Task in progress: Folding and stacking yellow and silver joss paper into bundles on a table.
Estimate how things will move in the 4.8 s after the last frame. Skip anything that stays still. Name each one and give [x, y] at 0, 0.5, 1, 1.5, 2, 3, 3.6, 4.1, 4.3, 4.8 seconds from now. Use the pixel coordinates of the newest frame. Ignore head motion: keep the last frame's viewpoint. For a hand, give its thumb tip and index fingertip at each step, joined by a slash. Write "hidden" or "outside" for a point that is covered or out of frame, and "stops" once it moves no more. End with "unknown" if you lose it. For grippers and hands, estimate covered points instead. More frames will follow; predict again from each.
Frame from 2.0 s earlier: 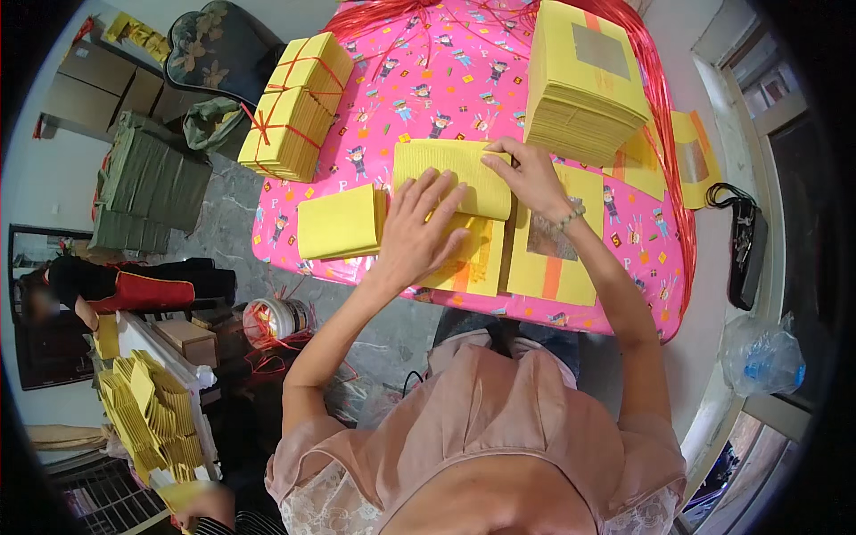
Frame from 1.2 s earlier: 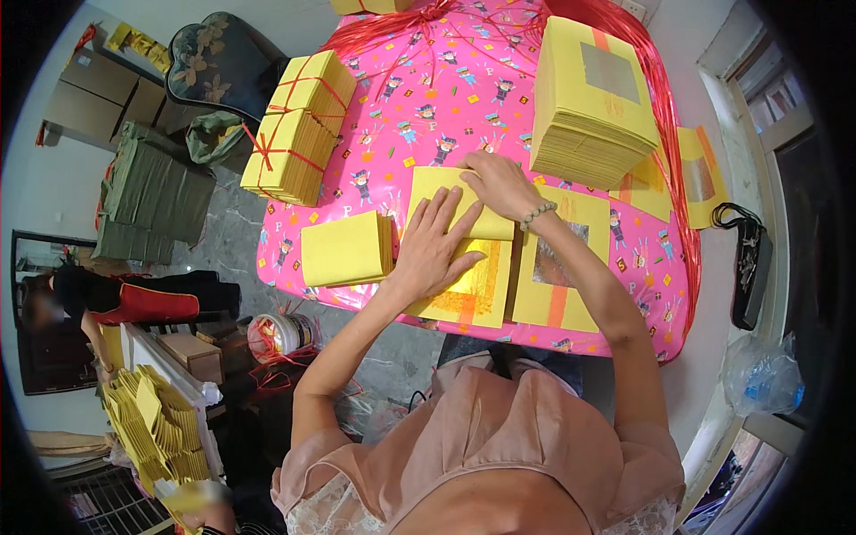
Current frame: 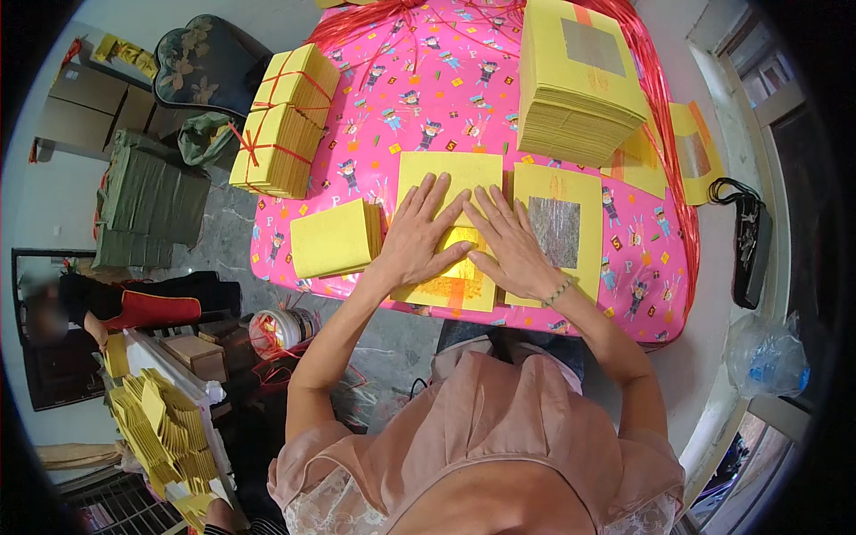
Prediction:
yellow joss paper with gold foil: [451, 187] [451, 188] [451, 187] [446, 177] [333, 215] [338, 232] [340, 238] [327, 237] stops
yellow joss paper with gold foil: [460, 246] [460, 246] [460, 246] [460, 246] [460, 246] [460, 246] [440, 244] [446, 242] [446, 239] [446, 227]
left hand: [469, 245]/[466, 192] [465, 246]/[453, 187] [435, 213]/[429, 171] [415, 177]/[388, 160] [302, 238]/[292, 218] [326, 248]/[314, 227] [356, 247]/[337, 221] [355, 247]/[339, 219] [426, 296]/[424, 254] [434, 282]/[431, 246]
right hand: [473, 253]/[469, 203] [473, 261]/[463, 211] [476, 229]/[467, 199] [476, 214]/[475, 195] [478, 243]/[471, 221] [482, 294]/[480, 268] [480, 298]/[483, 292] [481, 288]/[485, 285] [481, 287]/[482, 285] [471, 285]/[477, 260]

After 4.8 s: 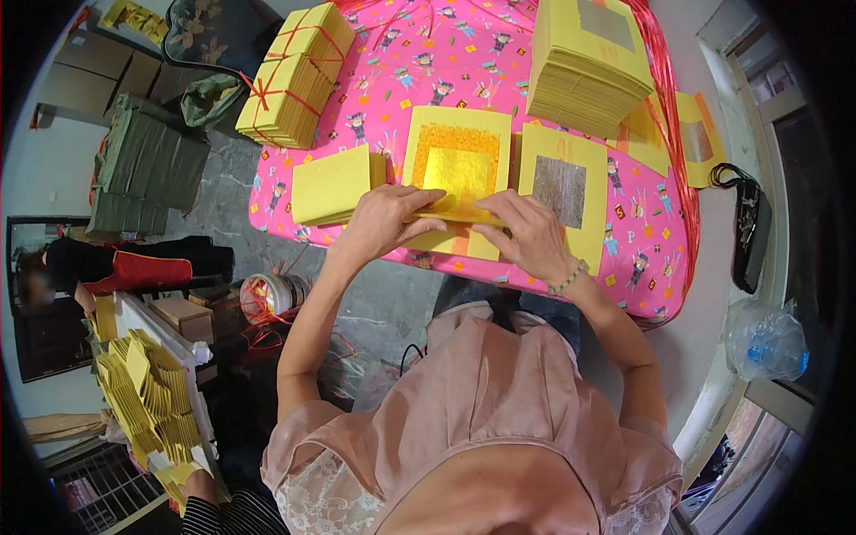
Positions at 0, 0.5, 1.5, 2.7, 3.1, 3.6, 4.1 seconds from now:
yellow joss paper with gold foil: [457, 167] [458, 137] [458, 140] [461, 138] [464, 139] [461, 141] [458, 133]
left hand: [439, 231]/[438, 196] [474, 202]/[475, 151] unknown
right hand: [477, 234]/[484, 210] [487, 126]/[498, 117] [464, 121]/[466, 111] [488, 198]/[481, 155] [483, 219]/[474, 171] [482, 206]/[473, 167] [486, 172]/[487, 155]

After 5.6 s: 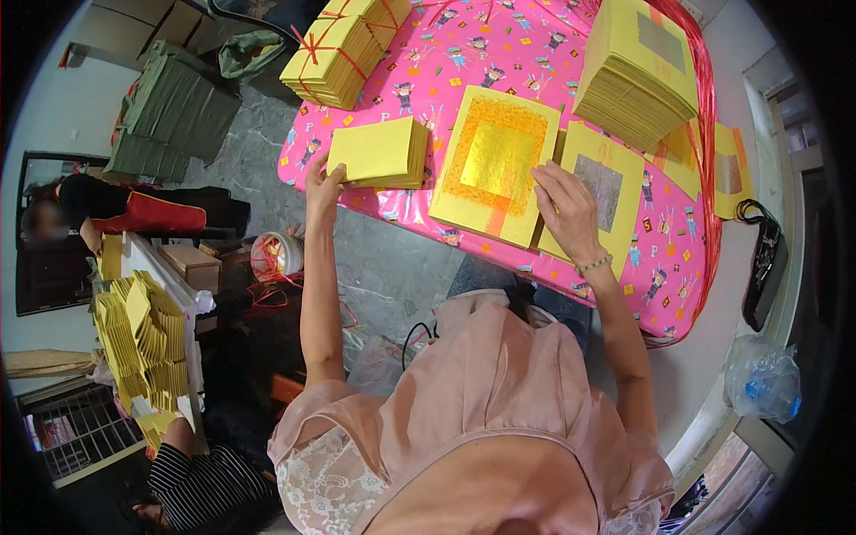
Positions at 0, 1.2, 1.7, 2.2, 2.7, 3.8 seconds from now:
yellow joss paper with gold foil: [496, 165] [496, 165] [496, 165] [503, 164] [503, 162] [508, 122]
left hand: [342, 163]/[333, 151] [402, 167]/[378, 137] [401, 168]/[378, 136] [430, 183]/[425, 152] [471, 228]/[478, 198] [516, 182]/[524, 132]
right hand: [542, 190]/[538, 172] [514, 244]/[520, 217] [513, 245]/[517, 222] [515, 233]/[518, 230] [517, 224]/[518, 224] [535, 105]/[547, 100]

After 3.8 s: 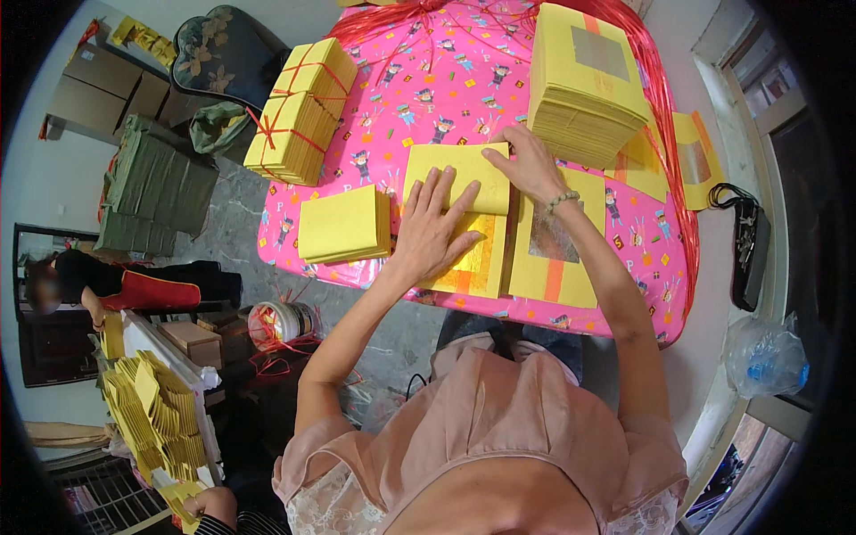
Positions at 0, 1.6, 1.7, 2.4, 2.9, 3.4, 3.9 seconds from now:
left hand: [478, 234]/[476, 184] [478, 233]/[476, 188] [478, 233]/[476, 188] [483, 253]/[475, 189] [475, 253]/[460, 184] [450, 212]/[440, 168] [422, 162]/[394, 155]
right hand: [485, 152]/[496, 143] [459, 160]/[465, 150] [459, 160]/[465, 150] [480, 238]/[483, 193] [482, 247]/[472, 207] [480, 222]/[474, 192] [483, 205]/[484, 188]

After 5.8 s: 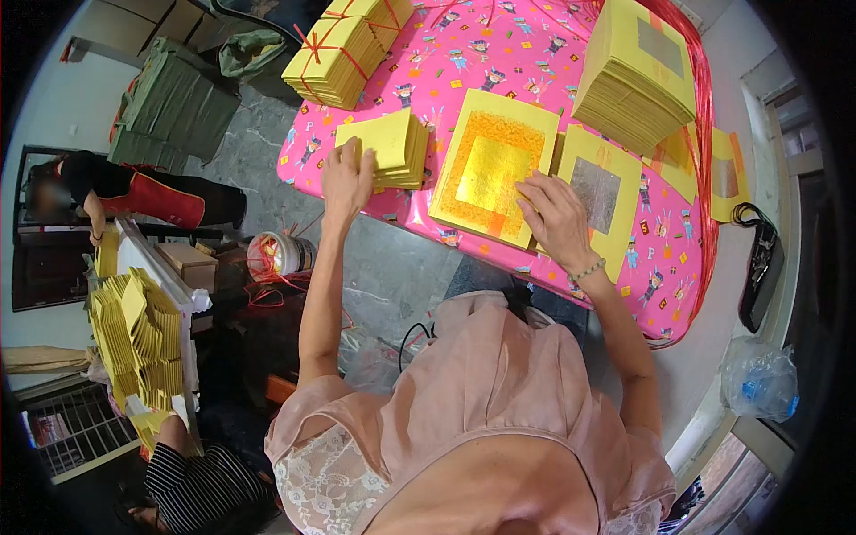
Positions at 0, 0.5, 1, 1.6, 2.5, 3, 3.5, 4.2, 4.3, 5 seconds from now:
yellow joss paper with gold foil: [494, 169] [494, 169] [499, 169] [501, 168] [502, 166] [503, 142] [506, 125] [505, 129] [508, 125] [511, 123]
left hand: [369, 155]/[358, 140] [406, 171]/[373, 138] [395, 160]/[363, 126] [462, 227]/[468, 200] [463, 209]/[466, 194] [477, 181]/[491, 142] [514, 185]/[515, 133] unknown
right hand: [524, 204]/[524, 187] [515, 235]/[518, 214] [510, 243]/[516, 233] [514, 228]/[519, 228] [512, 224]/[517, 218] [532, 142]/[539, 135] [532, 112]/[542, 106] [503, 114]/[513, 105] [503, 114]/[513, 103] [513, 184]/[519, 143]

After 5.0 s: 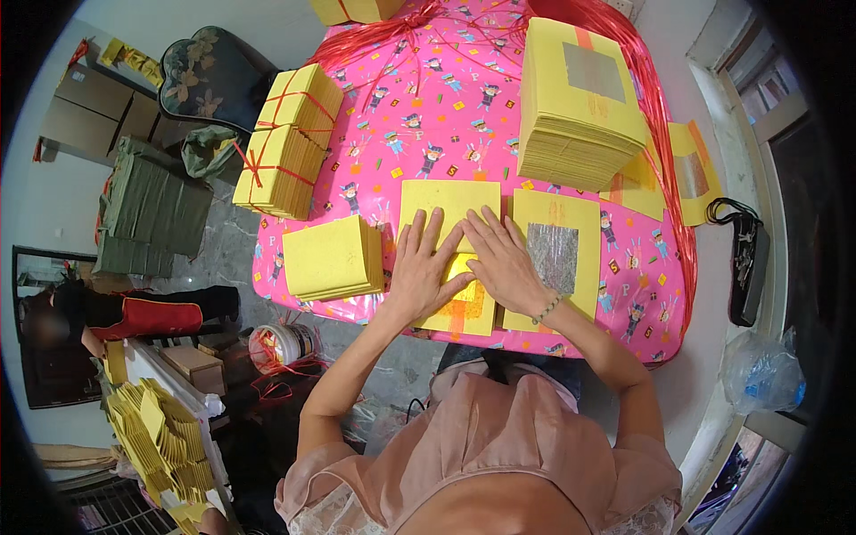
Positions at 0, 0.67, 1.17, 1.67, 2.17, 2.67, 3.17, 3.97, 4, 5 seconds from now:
yellow joss paper with gold foil: [451, 215] [452, 217] [452, 216] [450, 214] [451, 202] [332, 227] [335, 251] [336, 254] [337, 254] [330, 253]
left hand: [472, 274]/[462, 223] [473, 282]/[459, 225] [464, 288]/[447, 228] [433, 253]/[423, 213] [427, 210]/[391, 187] [306, 252]/[294, 231] [311, 270]/[299, 254] [349, 270]/[332, 248] [350, 270]/[332, 248] [343, 270]/[330, 244]
right hand: [471, 265]/[468, 223] [472, 289]/[460, 241] [470, 288]/[455, 246] [474, 263]/[466, 233] [486, 236]/[482, 219] [494, 257]/[491, 227] [494, 266]/[489, 245] [493, 274]/[489, 256] [493, 275]/[488, 256] [473, 328]/[475, 316]

